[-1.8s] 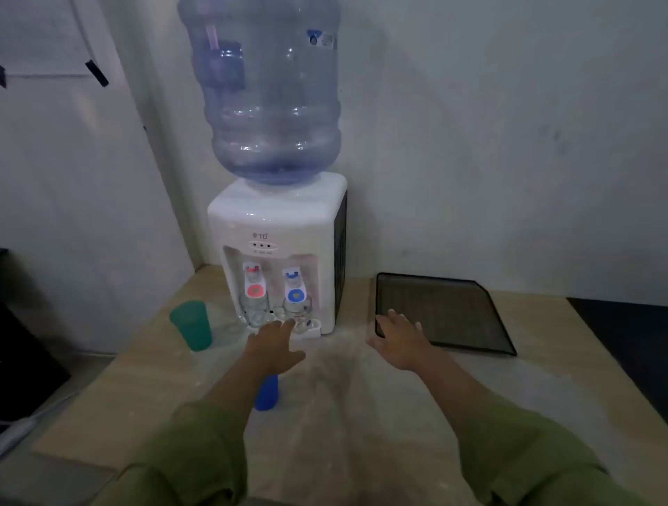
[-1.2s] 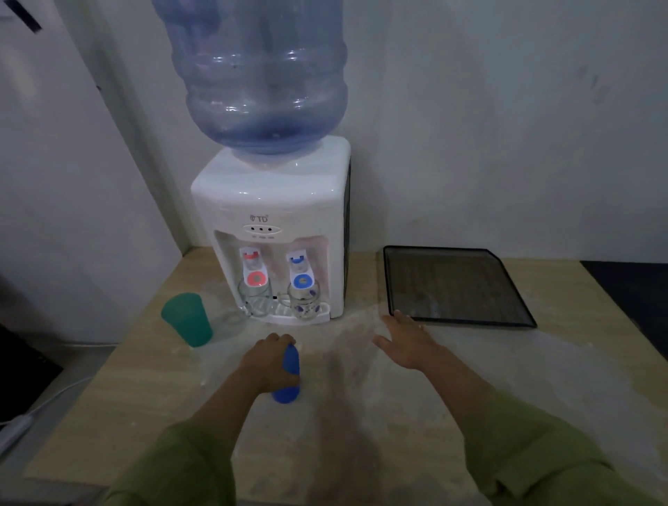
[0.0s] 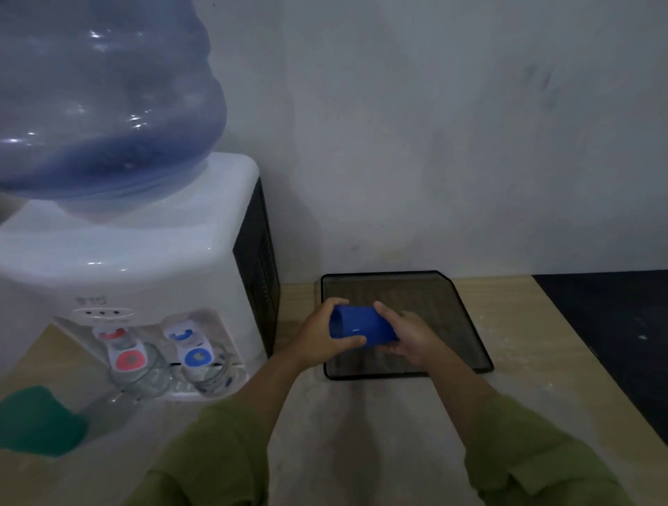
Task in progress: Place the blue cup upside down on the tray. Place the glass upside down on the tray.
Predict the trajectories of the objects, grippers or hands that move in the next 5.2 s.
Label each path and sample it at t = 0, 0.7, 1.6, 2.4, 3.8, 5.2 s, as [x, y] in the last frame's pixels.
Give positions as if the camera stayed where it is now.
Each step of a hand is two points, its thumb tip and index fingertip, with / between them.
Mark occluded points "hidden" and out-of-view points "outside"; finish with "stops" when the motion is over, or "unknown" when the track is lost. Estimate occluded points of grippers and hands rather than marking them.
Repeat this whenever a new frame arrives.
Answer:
blue plastic cup: [363, 326] [354, 287] [348, 288] stops
clear glass with blue pattern: [212, 373] [212, 373] [212, 373] [210, 375] [307, 383] [356, 336]
left hand: [368, 338]/[350, 303] [336, 343]/[326, 313] [308, 380]/[308, 356] [233, 388]/[196, 370] [320, 412]/[295, 369] [363, 351]/[359, 306]
right hand: [373, 305]/[373, 316] [355, 282]/[358, 258] [337, 322]/[346, 288] [311, 463]/[312, 411] [324, 361]/[318, 374] [396, 367]/[403, 351]

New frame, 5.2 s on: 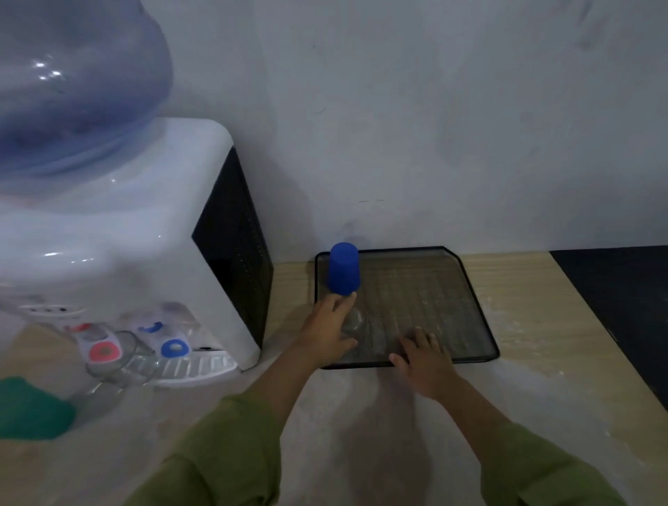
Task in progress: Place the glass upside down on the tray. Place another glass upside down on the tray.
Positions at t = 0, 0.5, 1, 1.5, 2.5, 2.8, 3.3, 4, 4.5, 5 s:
plain clear glass mug: [123, 361] [123, 361] [123, 361] [124, 362] [262, 410] [339, 390] [411, 337] [394, 316] [399, 317] [401, 323]
left hand: [356, 338]/[352, 289] [201, 424]/[202, 404] [121, 458]/[114, 423] [127, 456]/[116, 421] [254, 399]/[247, 376] [331, 369]/[319, 348] [328, 359]/[323, 342] [331, 354]/[318, 330] [331, 359]/[318, 332] [292, 378]/[287, 362]
right hand: [392, 353]/[401, 336] [293, 387]/[297, 372] [120, 397]/[150, 354] [97, 384]/[138, 338] [240, 441]/[264, 382] [344, 376]/[346, 360] [404, 338]/[421, 317] [388, 335]/[379, 296] [385, 327]/[392, 294] [359, 341]/[361, 325]

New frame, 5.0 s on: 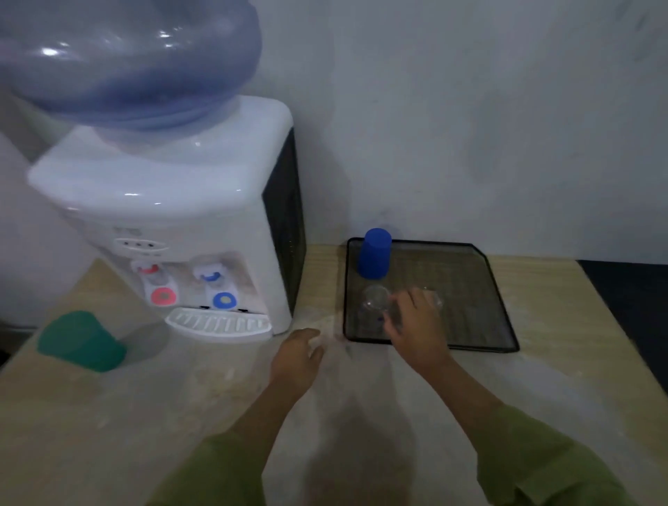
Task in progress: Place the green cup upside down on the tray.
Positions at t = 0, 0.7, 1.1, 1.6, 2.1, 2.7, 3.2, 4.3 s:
green plastic cup: [81, 341] [81, 341] [96, 337] [195, 367] [320, 342] [397, 248] [419, 250] [422, 253]
left hand: [321, 344]/[316, 330] [84, 363]/[61, 338] [102, 338]/[51, 311] [182, 378]/[152, 353] [311, 363]/[293, 329] [419, 258]/[390, 240] [439, 262]/[416, 237] [440, 261]/[412, 230]
right hand: [387, 315]/[391, 301] [266, 430]/[275, 374] [266, 429]/[273, 372] [263, 385]/[277, 362] [326, 329]/[335, 319] [446, 243]/[443, 245] [455, 302]/[459, 281] [459, 292]/[463, 273]

